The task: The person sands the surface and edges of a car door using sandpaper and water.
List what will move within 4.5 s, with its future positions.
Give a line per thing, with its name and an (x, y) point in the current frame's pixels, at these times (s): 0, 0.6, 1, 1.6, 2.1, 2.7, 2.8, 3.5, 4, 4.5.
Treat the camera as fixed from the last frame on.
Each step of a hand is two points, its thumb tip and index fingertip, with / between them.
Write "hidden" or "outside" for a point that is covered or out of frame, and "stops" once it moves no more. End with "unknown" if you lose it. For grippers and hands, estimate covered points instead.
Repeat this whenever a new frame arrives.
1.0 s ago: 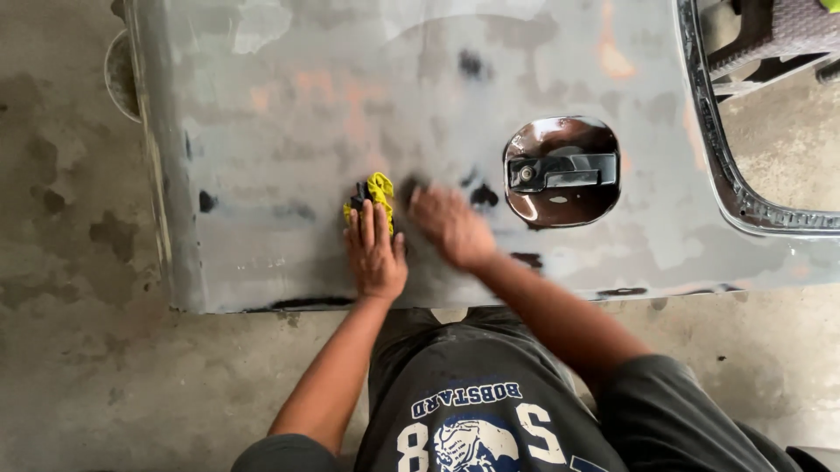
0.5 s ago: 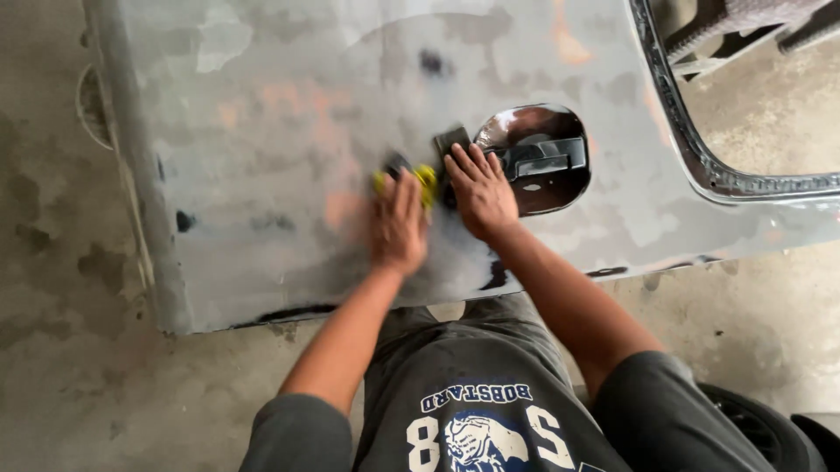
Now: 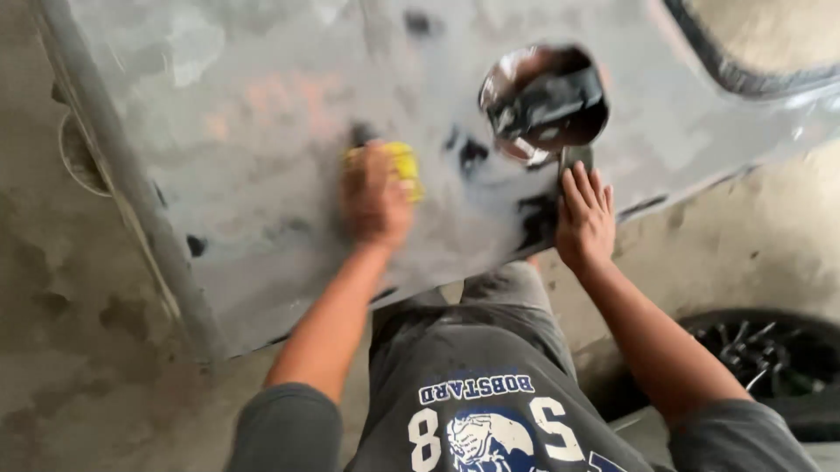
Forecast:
yellow and dark cloth rag: (382, 167) (454, 180) (430, 234) (384, 218) (380, 217) (375, 232) (356, 247) (483, 220) (527, 190) (752, 125)
dark sandpaper block: (576, 165) (559, 165) (564, 179) (444, 102) (456, 61) (415, 53) (384, 128) (591, 161) (572, 188) (792, 124)
left hand: (401, 184)/(383, 150) (502, 206)/(472, 168) (453, 247)/(436, 224) (417, 220)/(389, 199) (416, 219)/(387, 199) (406, 243)/(382, 219) (385, 247)/(358, 231) (498, 237)/(492, 206) (547, 223)/(543, 186) (759, 165)/(772, 125)
right hand: (559, 209)/(559, 182) (555, 208)/(551, 180) (590, 214)/(566, 189) (464, 139)/(441, 117) (470, 108)/(450, 79) (437, 101)/(412, 71) (421, 161)/(394, 149) (596, 199)/(588, 173) (586, 229)/(576, 198) (800, 162)/(801, 132)

